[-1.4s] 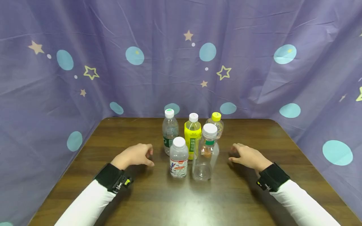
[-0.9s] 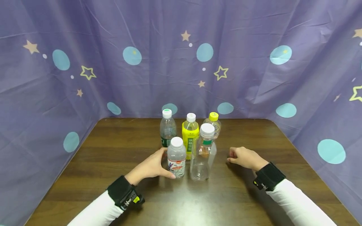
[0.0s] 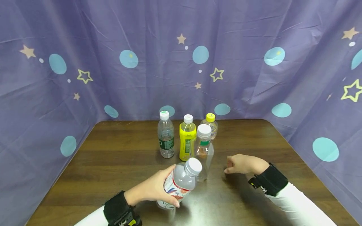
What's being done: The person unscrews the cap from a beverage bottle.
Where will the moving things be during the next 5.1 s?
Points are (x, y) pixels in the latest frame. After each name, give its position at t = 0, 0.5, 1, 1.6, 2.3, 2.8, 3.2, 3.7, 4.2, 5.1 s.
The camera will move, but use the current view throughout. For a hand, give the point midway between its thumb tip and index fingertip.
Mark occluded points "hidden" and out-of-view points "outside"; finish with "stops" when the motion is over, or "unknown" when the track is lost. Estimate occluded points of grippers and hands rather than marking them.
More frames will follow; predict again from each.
clear bottle with red and white label: (178, 185) (182, 191) (183, 189) (183, 194) (180, 182) stops
white bottle cap: (193, 166) (200, 170) (206, 173) (205, 171) (203, 169) (204, 171) (204, 171) (205, 172) stops
left hand: (186, 187) (191, 196) (192, 193) (193, 198) (188, 188) stops
right hand: (230, 172) (205, 171) (203, 170) (208, 178) (203, 168) (203, 177) (205, 169) (207, 176) (206, 169) (205, 175)

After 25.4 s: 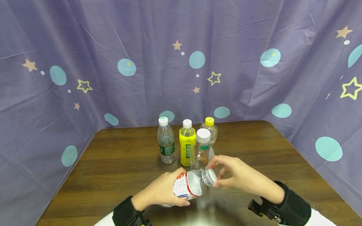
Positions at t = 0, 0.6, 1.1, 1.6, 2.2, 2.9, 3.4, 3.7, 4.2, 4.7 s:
white bottle cap: (211, 176) (211, 175) (212, 176) (212, 176) (211, 176) (211, 176) (210, 175) (210, 176) (218, 166) (236, 155)
right hand: (214, 179) (215, 176) (213, 178) (215, 176) (213, 177) (213, 178) (212, 174) (214, 178) (222, 167) (239, 155)

